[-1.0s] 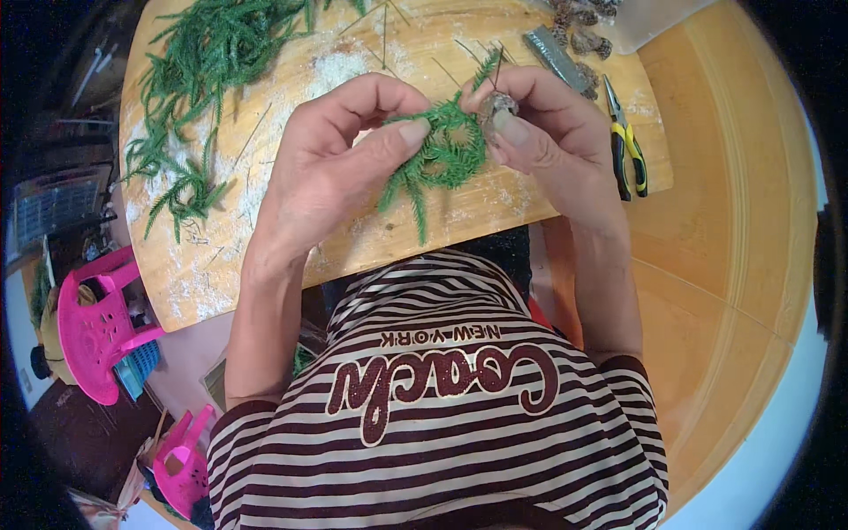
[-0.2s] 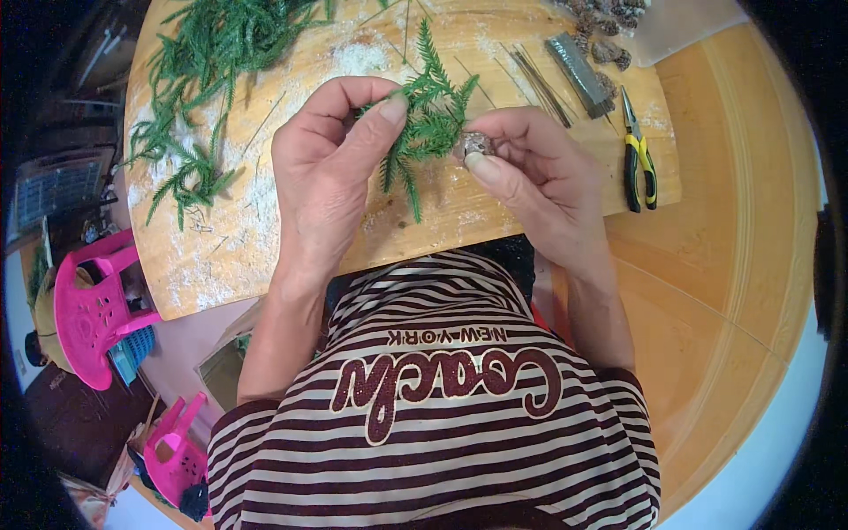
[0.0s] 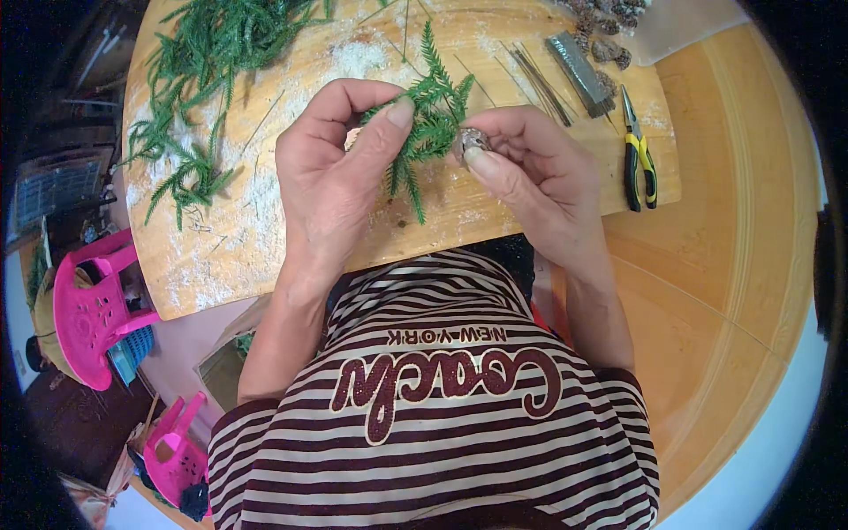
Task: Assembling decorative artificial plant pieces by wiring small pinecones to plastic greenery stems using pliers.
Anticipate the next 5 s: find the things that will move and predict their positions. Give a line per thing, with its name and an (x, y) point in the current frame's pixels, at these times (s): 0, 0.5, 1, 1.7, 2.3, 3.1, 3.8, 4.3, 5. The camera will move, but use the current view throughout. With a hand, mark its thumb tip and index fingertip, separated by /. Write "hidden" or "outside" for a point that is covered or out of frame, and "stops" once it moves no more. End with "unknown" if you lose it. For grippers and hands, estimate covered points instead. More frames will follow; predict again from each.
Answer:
green plastic pine sprig: (423, 122) (426, 133) (429, 134) (429, 125) (408, 132) (423, 135) (406, 170) (406, 180) (408, 178)
small brown pinecone: (472, 143) (454, 134) (460, 146) (453, 144) (431, 155) (430, 172) (401, 213) (414, 216) (415, 216)
left hand: (403, 110)/(403, 95) (422, 130)/(420, 122) (437, 141)/(431, 133) (434, 127)/(425, 115) (421, 132)/(413, 119) (435, 142)/(429, 134) (430, 178)/(437, 179) (437, 195)/(431, 187) (433, 199)/(431, 186)
right hand: (477, 164)/(464, 131) (450, 154)/(463, 123) (453, 161)/(466, 113) (449, 164)/(460, 109) (478, 119)/(518, 32) (446, 120)/(454, 116) (452, 183)/(453, 165) (458, 183)/(460, 165) (463, 196)/(443, 167)

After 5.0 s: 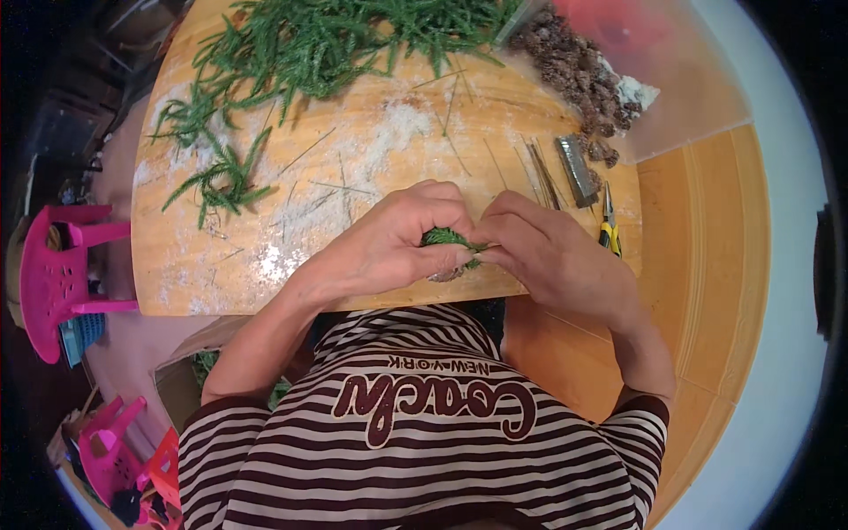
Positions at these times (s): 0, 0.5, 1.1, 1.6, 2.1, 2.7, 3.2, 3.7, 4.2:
green plastic pine sprig: (448, 241) (445, 253) (465, 214) (455, 251) (458, 229) (446, 259) (441, 232) (450, 274) (430, 198)
small brown pinecone: (445, 273) hidden hidden (464, 275) (458, 278) (451, 281) (444, 262) (450, 313) (434, 227)
left hand: (463, 262)/(463, 251) (457, 272)/(461, 257) (458, 236)/(467, 223) (467, 268)/(468, 255) (454, 240)/(456, 226) (453, 273)/(458, 258) (445, 248)/(443, 233) (461, 285)/(465, 274) (434, 197)/(440, 183)
right hand: (489, 263)/(481, 240) (490, 261)/(496, 254) (494, 235)/(500, 248) (511, 267)/(514, 251) (515, 259)/(522, 236) (507, 274)/(507, 262) (536, 228)/(541, 215) (481, 279)/(483, 263) (622, 239)/(639, 233)

